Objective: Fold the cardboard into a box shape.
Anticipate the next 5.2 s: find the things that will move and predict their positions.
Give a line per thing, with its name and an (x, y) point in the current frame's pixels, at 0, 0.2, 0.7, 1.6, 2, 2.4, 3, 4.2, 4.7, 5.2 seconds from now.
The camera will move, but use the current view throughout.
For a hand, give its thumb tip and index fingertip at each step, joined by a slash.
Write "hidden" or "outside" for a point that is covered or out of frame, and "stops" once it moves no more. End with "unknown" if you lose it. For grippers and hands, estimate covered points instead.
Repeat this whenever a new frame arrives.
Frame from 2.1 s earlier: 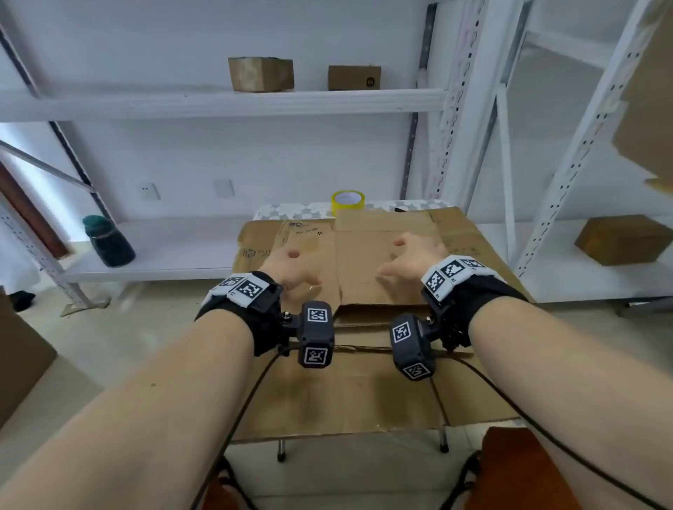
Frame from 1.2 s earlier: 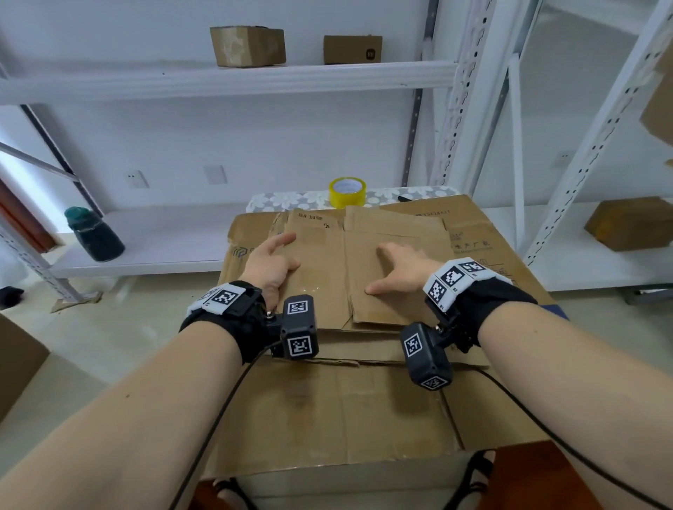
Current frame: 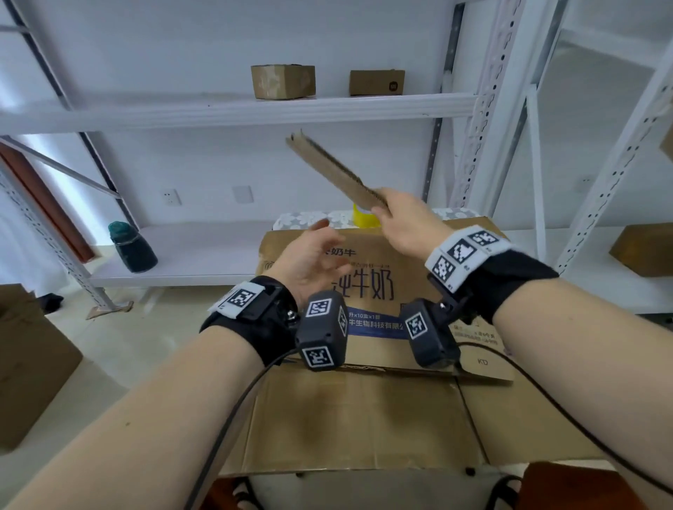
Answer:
small brown cardboard box: (339, 174) (345, 149) (351, 120) (328, 202) (302, 144) (329, 189) (345, 182) (339, 176) (342, 173) (350, 186)
left hand: (348, 242)/(339, 224) (381, 225)/(356, 184) (378, 214)/(355, 167) (315, 248)/(318, 257) (292, 191)/(284, 184) (312, 238)/(335, 189) (315, 249)/(323, 169) (355, 124)/(346, 160) (297, 177)/(306, 173) (289, 145)/(286, 147)
right hand: (371, 203)/(365, 194) (371, 169)/(369, 178) (380, 133)/(376, 143) (348, 282)/(359, 208) (337, 189)/(370, 159) (367, 200)/(363, 187) (422, 134)/(366, 163) (332, 145)/(322, 166) (376, 147)/(366, 161) (414, 124)/(412, 128)

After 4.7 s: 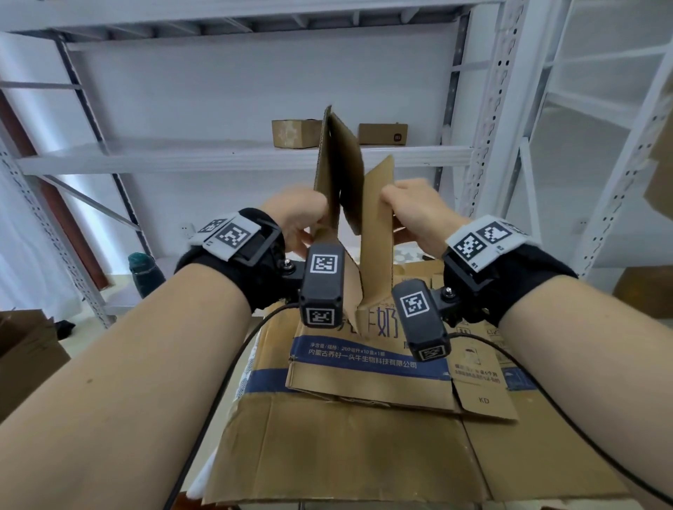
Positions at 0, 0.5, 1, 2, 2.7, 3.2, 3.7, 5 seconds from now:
small brown cardboard box: (354, 221) (361, 231) (345, 267) (354, 234) (354, 225) (370, 235) (370, 257) (369, 263)
left hand: (315, 221)/(323, 219) (309, 195)/(307, 197) (308, 209)/(298, 220) (316, 205)/(332, 216) (350, 209)/(316, 188) (334, 239)/(341, 190) (331, 243)/(336, 248) (281, 193)/(298, 219)
right hand: (383, 198)/(374, 209) (415, 180)/(413, 183) (406, 212)/(389, 187) (351, 236)/(375, 226) (363, 266)/(351, 224) (349, 277)/(353, 241) (343, 257)/(356, 253) (451, 198)/(421, 203)

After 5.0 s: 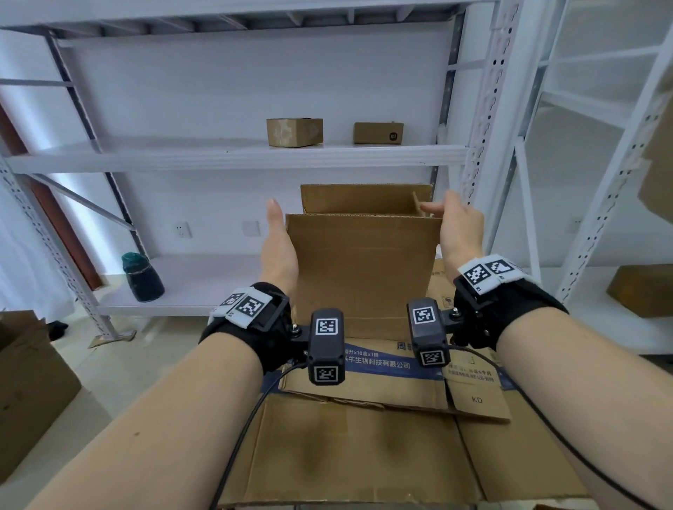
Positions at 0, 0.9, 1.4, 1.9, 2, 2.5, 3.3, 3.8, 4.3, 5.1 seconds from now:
small brown cardboard box: (363, 263) (369, 270) (364, 273) (363, 273) (363, 274) (361, 276) (361, 281) (360, 282) (363, 284) (371, 278)
left hand: (273, 192)/(292, 219) (287, 204)/(304, 222) (300, 209)/(311, 233) (305, 230)/(305, 230) (302, 235)/(298, 231) (300, 250)/(278, 193) (305, 239)/(304, 219) (309, 241)/(306, 230) (314, 242)/(307, 246) (362, 299)/(343, 238)
right hand: (445, 197)/(415, 203) (453, 185)/(405, 217) (425, 206)/(423, 217) (417, 220)/(428, 211) (413, 223)/(431, 208) (404, 239)/(431, 191) (405, 234)/(404, 220) (411, 228)/(403, 233) (418, 228)/(429, 219) (428, 240)/(430, 224)

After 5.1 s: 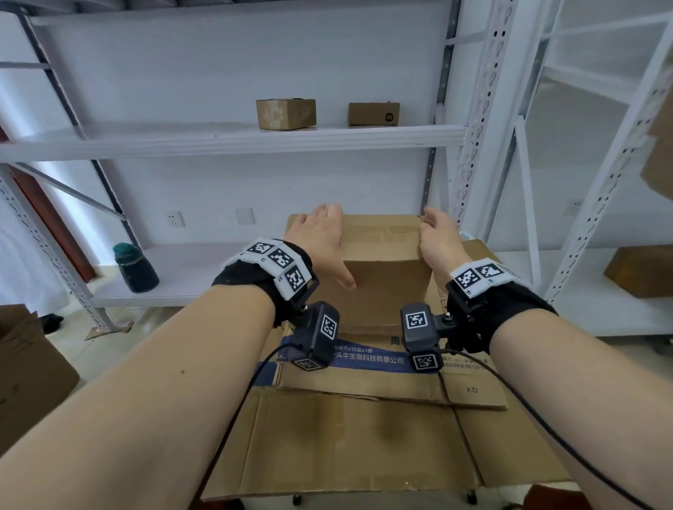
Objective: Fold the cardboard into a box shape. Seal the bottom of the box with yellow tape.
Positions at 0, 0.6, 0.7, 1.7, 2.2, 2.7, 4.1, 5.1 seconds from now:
small brown cardboard box: (366, 265) (356, 238) (342, 220) (325, 197) (320, 197) (317, 187) (399, 306) (366, 318)
yellow tape roll: hidden hidden hidden (364, 232) (367, 233) (370, 230) (375, 235) (349, 262)
left hand: (357, 287)/(336, 223) (348, 270)/(360, 187) (338, 257)/(354, 174) (319, 223)/(331, 178) (316, 232)/(318, 182) (321, 221)/(311, 171) (369, 268)/(370, 281) (349, 302)/(345, 304)
right hand: (425, 224)/(427, 207) (419, 201)/(423, 182) (421, 193)/(431, 177) (363, 237)/(366, 230) (363, 244)/(366, 243) (367, 236)/(368, 236) (380, 239)/(365, 217) (351, 272)/(338, 259)

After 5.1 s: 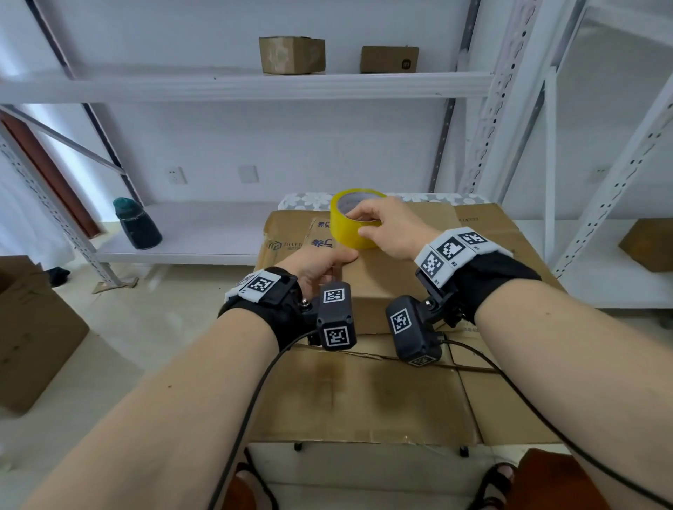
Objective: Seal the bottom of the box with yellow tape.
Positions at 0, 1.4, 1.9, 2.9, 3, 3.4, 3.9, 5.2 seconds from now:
small brown cardboard box: (379, 271) (406, 269) stops
yellow tape roll: (357, 218) (346, 207) (328, 220) (332, 214) (332, 214) (332, 187) (363, 200) (338, 220)
left hand: (356, 260)/(353, 262) (319, 208)/(331, 201) (318, 232)/(322, 204) (319, 164)/(333, 188) (327, 170)/(328, 192) (346, 204)/(321, 192) (351, 167)/(320, 157) (349, 194)/(344, 205)
right hand: (360, 228)/(346, 214) (343, 238)/(355, 170) (332, 234)/(338, 180) (321, 180)/(320, 191) (321, 176)/(322, 193) (328, 145)/(351, 150) (332, 191)/(339, 192) (343, 213)/(343, 213)

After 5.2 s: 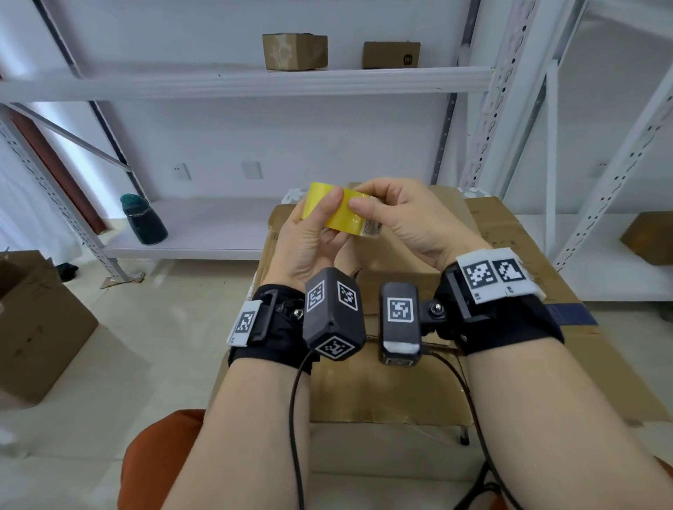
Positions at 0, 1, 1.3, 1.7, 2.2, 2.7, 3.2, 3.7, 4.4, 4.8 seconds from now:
yellow tape roll: (342, 209) (347, 214) (346, 217) (345, 214) (347, 216) (350, 217) (350, 216) (348, 212) (357, 182) (348, 189)
left hand: (352, 184)/(347, 196) (355, 200)/(345, 188) (355, 199)/(342, 185) (354, 195)/(344, 192) (359, 199)/(350, 195) (357, 201)/(350, 196) (357, 196)/(349, 195) (362, 193)/(351, 191) (361, 162)/(344, 162) (350, 182)/(329, 169)
right hand: (346, 203)/(347, 202) (365, 194)/(370, 218) (361, 194)/(371, 218) (364, 192)/(361, 215) (366, 193)/(369, 220) (369, 194)/(370, 218) (375, 189)/(374, 214) (374, 189)/(367, 210) (368, 161)/(365, 172) (379, 175)/(387, 157)

